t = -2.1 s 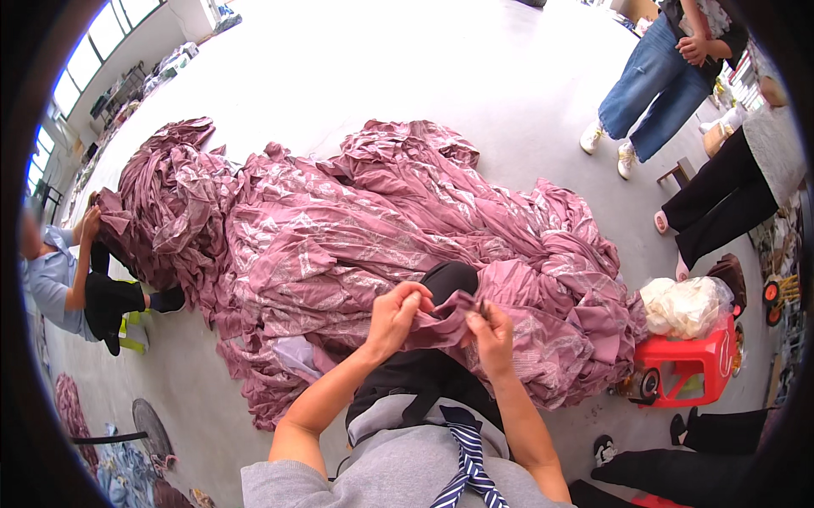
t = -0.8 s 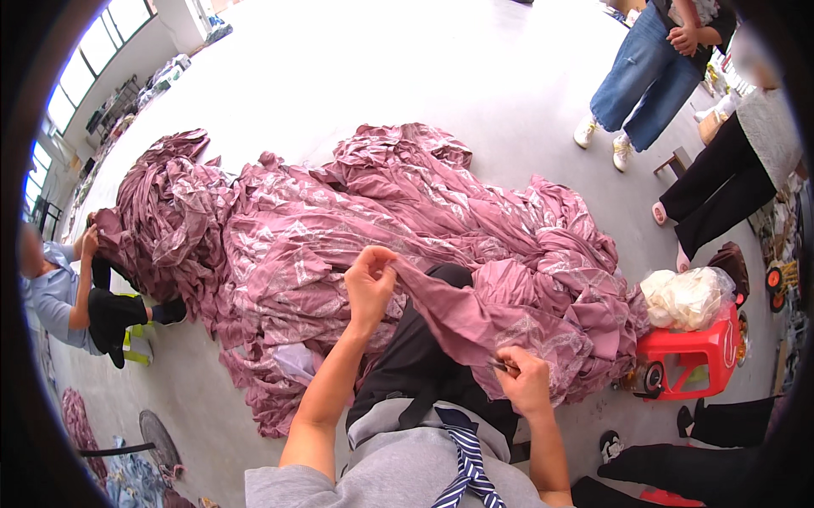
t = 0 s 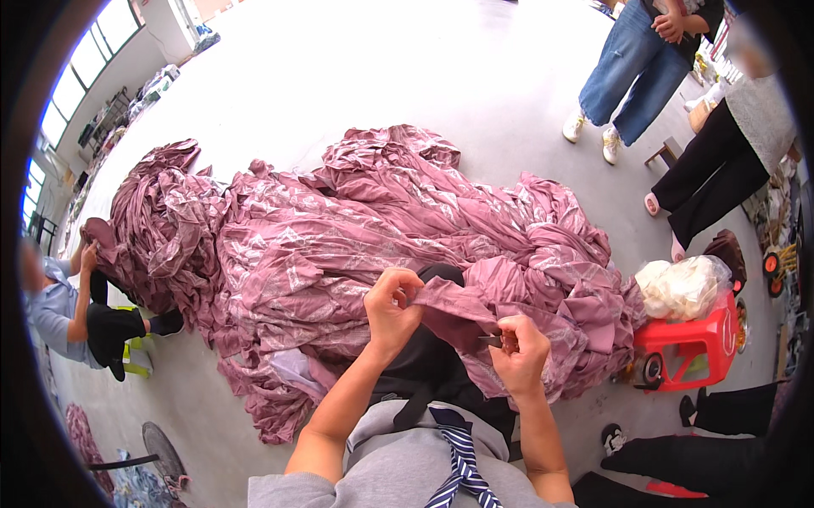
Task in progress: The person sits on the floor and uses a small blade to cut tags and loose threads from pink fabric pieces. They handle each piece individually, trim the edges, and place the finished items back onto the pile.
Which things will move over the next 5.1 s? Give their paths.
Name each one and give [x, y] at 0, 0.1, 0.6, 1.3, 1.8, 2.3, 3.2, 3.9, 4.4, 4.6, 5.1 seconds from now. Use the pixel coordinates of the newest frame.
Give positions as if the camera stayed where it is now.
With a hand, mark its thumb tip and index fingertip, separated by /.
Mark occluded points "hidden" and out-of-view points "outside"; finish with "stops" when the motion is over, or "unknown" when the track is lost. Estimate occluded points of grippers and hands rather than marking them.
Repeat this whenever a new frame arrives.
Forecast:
small black thread snips: [493, 340] [485, 348] [473, 314] [494, 304] [514, 322] [533, 308] hidden [495, 325] [492, 317] [526, 319] hidden
pink patterned garment: [509, 317] [508, 314] [505, 298] [502, 290] [508, 293] [509, 307] [504, 309] [503, 303] [509, 298] [501, 308] [593, 341]
left hand: [421, 292]/[415, 285] [426, 291]/[416, 286] [448, 305]/[434, 298] [457, 310]/[442, 303] [448, 304]/[456, 300] [466, 309]/[471, 312] [450, 294]/[454, 282] [454, 295]/[454, 283] [459, 301]/[460, 289] [455, 297]/[457, 286] [332, 281]/[329, 275]
right hand: [490, 336]/[500, 328] [483, 344]/[491, 335] [471, 324]/[487, 311] [490, 313]/[504, 304] [492, 316]/[497, 313] [512, 308]/[511, 313] [528, 314]/[522, 321] [489, 332]/[507, 323] [488, 324]/[506, 317] [506, 325]/[522, 310] [726, 339]/[727, 339]

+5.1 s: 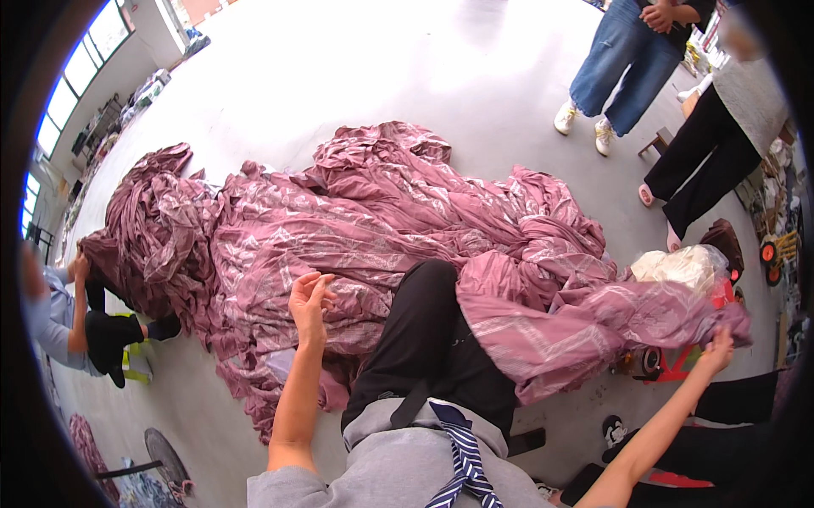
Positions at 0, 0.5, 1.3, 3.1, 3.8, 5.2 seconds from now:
pink patterned garment: [585, 330] [564, 316] [554, 311] [554, 311] hidden hidden
pink patterned garment with white label: hidden [299, 298] [255, 225] [430, 300] [458, 321] [487, 334]
left hand: [318, 283]/[315, 278] [302, 308]/[297, 302] [210, 193]/[221, 181] [419, 338]/[413, 317] [393, 338]/[385, 329] [474, 320]/[470, 323]
right hand: [720, 321]/[720, 322] [621, 311]/[620, 306] [593, 278]/[592, 278] [479, 297]/[488, 273] [572, 311]/[574, 309] [537, 314]/[532, 315]

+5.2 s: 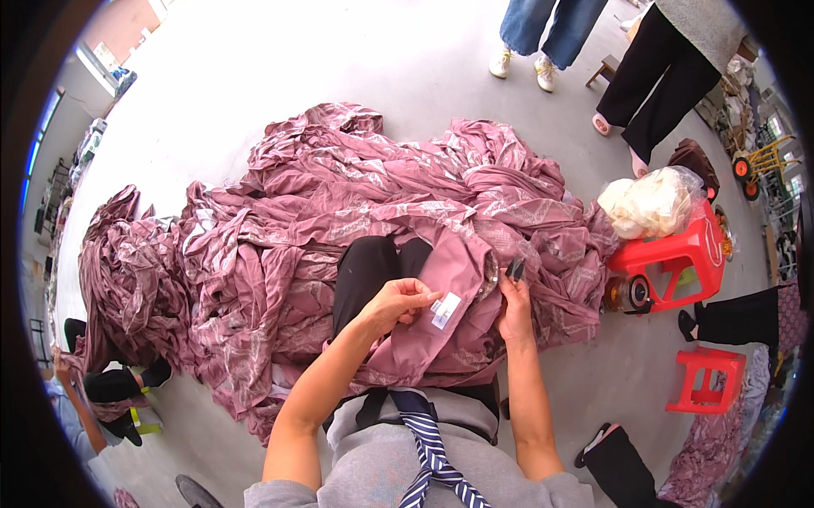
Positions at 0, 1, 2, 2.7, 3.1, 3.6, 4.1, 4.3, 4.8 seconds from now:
small black thread snips: [515, 271] [471, 311] [454, 314] [452, 316] [450, 313] [462, 313] [461, 301] [470, 301] [468, 304]
pink patterned garment with white label: [452, 305] [436, 297] [430, 286] stops
left hand: [434, 292]/[432, 296] [419, 303]/[418, 288] [424, 313]/[422, 303] [421, 315]/[419, 304] unknown
right hand: [503, 273]/[498, 275] [474, 319]/[487, 306] [454, 324]/[468, 312] [450, 327]/[465, 313] [450, 322]/[463, 310] [450, 321]/[467, 302] [461, 292]/[464, 301] [467, 287]/[467, 299] [476, 291]/[487, 286]

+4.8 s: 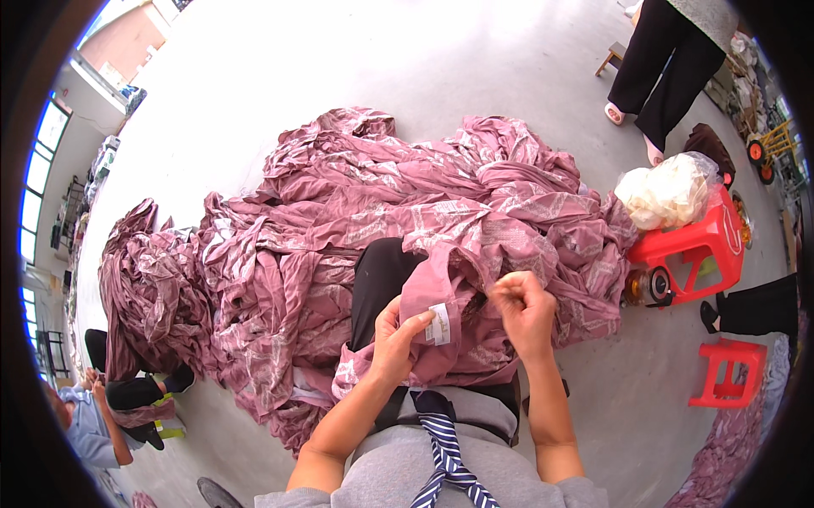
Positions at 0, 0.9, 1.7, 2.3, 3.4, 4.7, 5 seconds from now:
small black thread snips: [482, 303] [479, 307] [472, 310] hidden [459, 319] [454, 324] [452, 328]
pink patterned garment with white label: [443, 290] [442, 290] [440, 288] [442, 289] [433, 294] [423, 299] [422, 299]
left hand: [427, 314]/[426, 299] [427, 309]/[427, 291] [419, 308]/[418, 287] [430, 304]/[432, 288] [420, 308]/[434, 298] [401, 304]/[416, 292] [403, 302]/[421, 296]
right hand: [490, 290]/[501, 284] [464, 310]/[473, 300] [475, 315]/[481, 314] [468, 310]/[474, 283] [458, 327]/[470, 312] [455, 336]/[467, 313] [451, 339]/[463, 318]

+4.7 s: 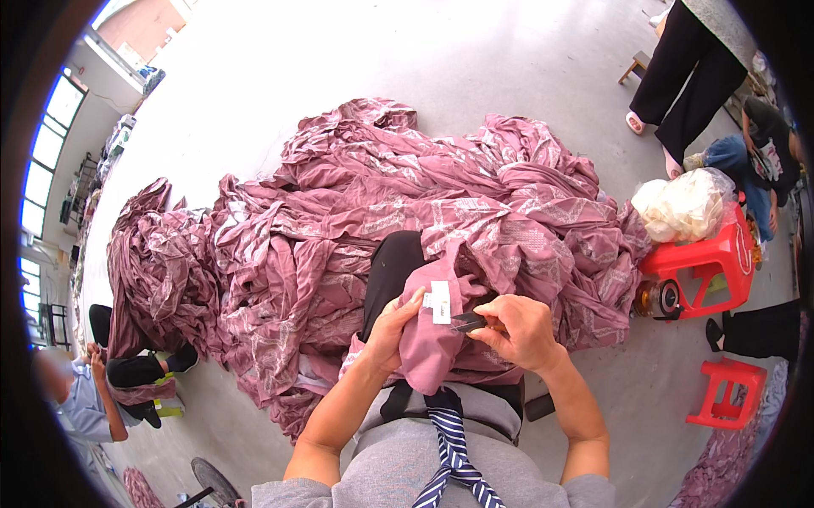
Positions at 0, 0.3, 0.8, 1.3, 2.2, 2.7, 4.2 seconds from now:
small black thread snips: [471, 321] [468, 326] [468, 328] [477, 337] [491, 267] [473, 336] [485, 321]
pink patterned garment with white label: [440, 295] [440, 294] [441, 295] [440, 294] [449, 285] [452, 283] [453, 291]
left hand: [417, 298]/[433, 286] [420, 296]/[438, 291] [420, 298]/[439, 293] [419, 297]/[436, 289] [440, 309]/[445, 302] [446, 295]/[443, 312] [465, 336]/[469, 310]
right hand: [470, 334]/[483, 312] [466, 336]/[480, 316] [467, 339]/[481, 319] [460, 342]/[468, 311] [468, 271]/[466, 265] [474, 345]/[485, 324] [488, 331]/[497, 319]

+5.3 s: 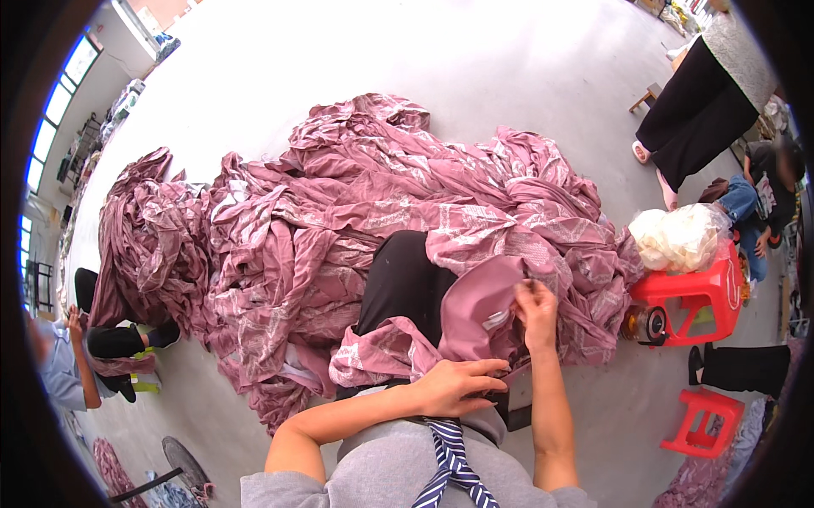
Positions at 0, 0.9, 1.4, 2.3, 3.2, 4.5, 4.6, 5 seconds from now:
small black thread snips: [527, 277] [596, 344] [643, 395] [468, 307] [391, 327] [436, 330] [438, 319] [417, 314]
pink patterned garment with white label: [483, 305] [502, 316] [521, 338] [431, 333] [465, 336] [414, 324] [414, 324] [414, 331]
left hand: [486, 405]/[502, 387] [480, 364]/[477, 358] [426, 264]/[437, 240] [340, 316]/[350, 295] [366, 276]/[377, 288] [385, 307]/[375, 299] [386, 308]/[375, 301] [394, 311]/[382, 305]
right hand: [511, 289]/[513, 288] [514, 276]/[512, 280] [641, 380]/[620, 390] [459, 307]/[459, 295] [387, 326]/[388, 313] [420, 334]/[426, 314] [424, 329]/[432, 309] [419, 320]/[431, 307]

